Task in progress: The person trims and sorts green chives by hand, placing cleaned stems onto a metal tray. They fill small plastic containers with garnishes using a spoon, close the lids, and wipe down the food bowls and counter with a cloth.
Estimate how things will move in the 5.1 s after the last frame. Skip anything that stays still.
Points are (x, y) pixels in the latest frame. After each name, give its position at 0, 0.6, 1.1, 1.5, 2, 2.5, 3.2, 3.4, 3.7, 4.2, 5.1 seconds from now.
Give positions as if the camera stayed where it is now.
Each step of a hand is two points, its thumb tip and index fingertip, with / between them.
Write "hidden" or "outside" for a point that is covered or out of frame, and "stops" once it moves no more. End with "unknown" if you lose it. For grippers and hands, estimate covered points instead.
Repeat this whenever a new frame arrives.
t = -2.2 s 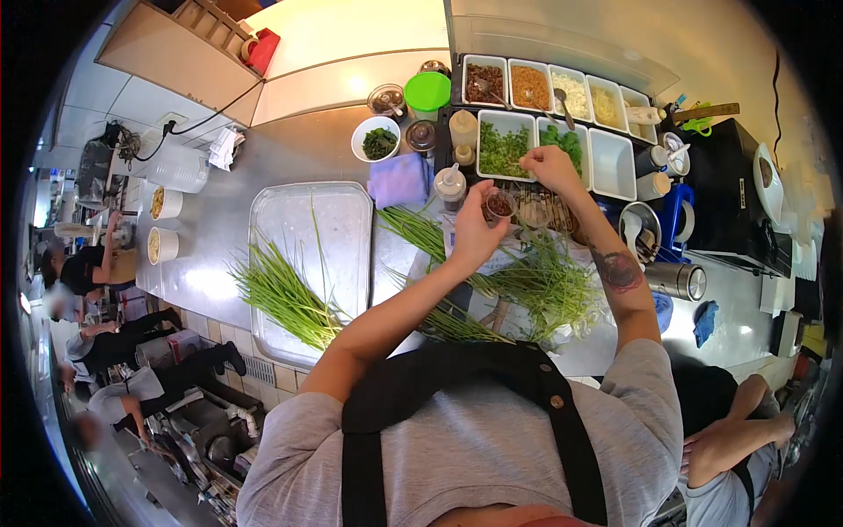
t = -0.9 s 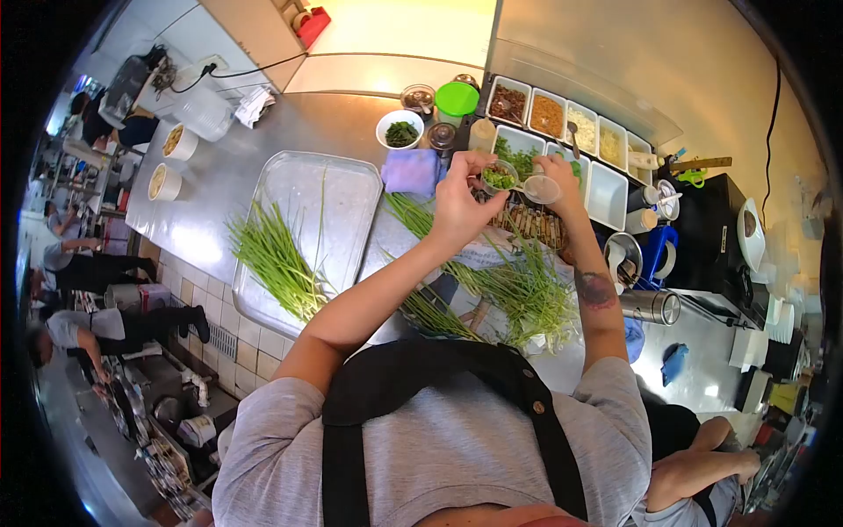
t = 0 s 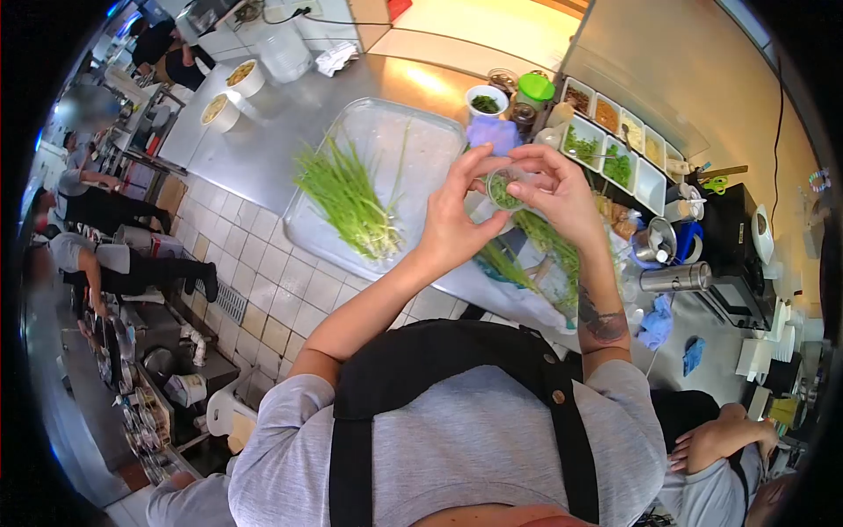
small clear plastic garnish cup with lid: (504, 188) (274, 277) (239, 244) (241, 195) (277, 153) (302, 110) stops
white paper bowl of fried noodles: (245, 78) (245, 78) (245, 78) (245, 78) (245, 78) (245, 78) (259, 87) (266, 96) (264, 117) (238, 145) (234, 146)
purple wiping cloth: (493, 134) (493, 134) (493, 134) (493, 134) (493, 134) (493, 134) (493, 134) (493, 134) (483, 127) (305, 114) (264, 169)
left hand: (506, 210)/(486, 145) (236, 283)/(253, 291) (208, 240)/(222, 249) (218, 187)/(232, 191) (240, 145)/(245, 154) (260, 92)/(255, 89) (260, 93)/(263, 95) (261, 101)/(267, 107) (255, 127)/(262, 132) (237, 162)/(239, 164) (239, 163)/(239, 166)
right hand: (511, 188)/(513, 164) (256, 276)/(262, 269) (216, 230)/(234, 235) (224, 179)/(238, 185) (266, 134)/(277, 142) (279, 113)/(284, 119) (445, 145)/(450, 151) (481, 140)/(486, 146) (491, 131)/(498, 136) (290, 78)/(294, 85) (265, 148)/(269, 146)

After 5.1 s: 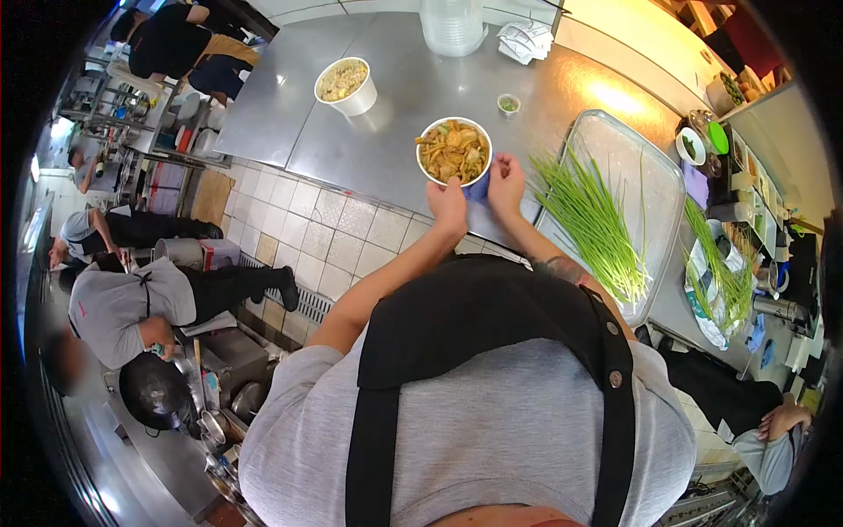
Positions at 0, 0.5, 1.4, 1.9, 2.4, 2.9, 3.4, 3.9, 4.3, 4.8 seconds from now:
white paper bowl of fried noodles: (454, 154) (452, 152) (448, 152) (447, 153) (453, 154) (438, 156) (436, 163) (432, 166) (428, 151) (437, 132)
purple wiping cloth: (479, 186) (496, 185) (502, 143) (495, 162) (500, 162) (495, 166) (491, 170) (480, 155) (482, 148) (472, 151)
left hand: (455, 179)/(448, 182) (450, 179)/(437, 181) (411, 150)/(399, 130) (443, 181)/(430, 163) (435, 177)/(431, 157) (400, 149)/(395, 138) (398, 157)/(397, 141) (406, 139)/(413, 125) (399, 133)/(405, 121) (408, 148)/(408, 140)
right hand: (493, 160)/(496, 157) (499, 150)/(505, 148) (502, 116)/(497, 113) (494, 147)/(499, 141) (483, 133)/(489, 129) (465, 130)/(472, 126) (451, 132)/(455, 127) (425, 129)/(428, 126) (485, 118)/(491, 110) (476, 148)/(482, 138)

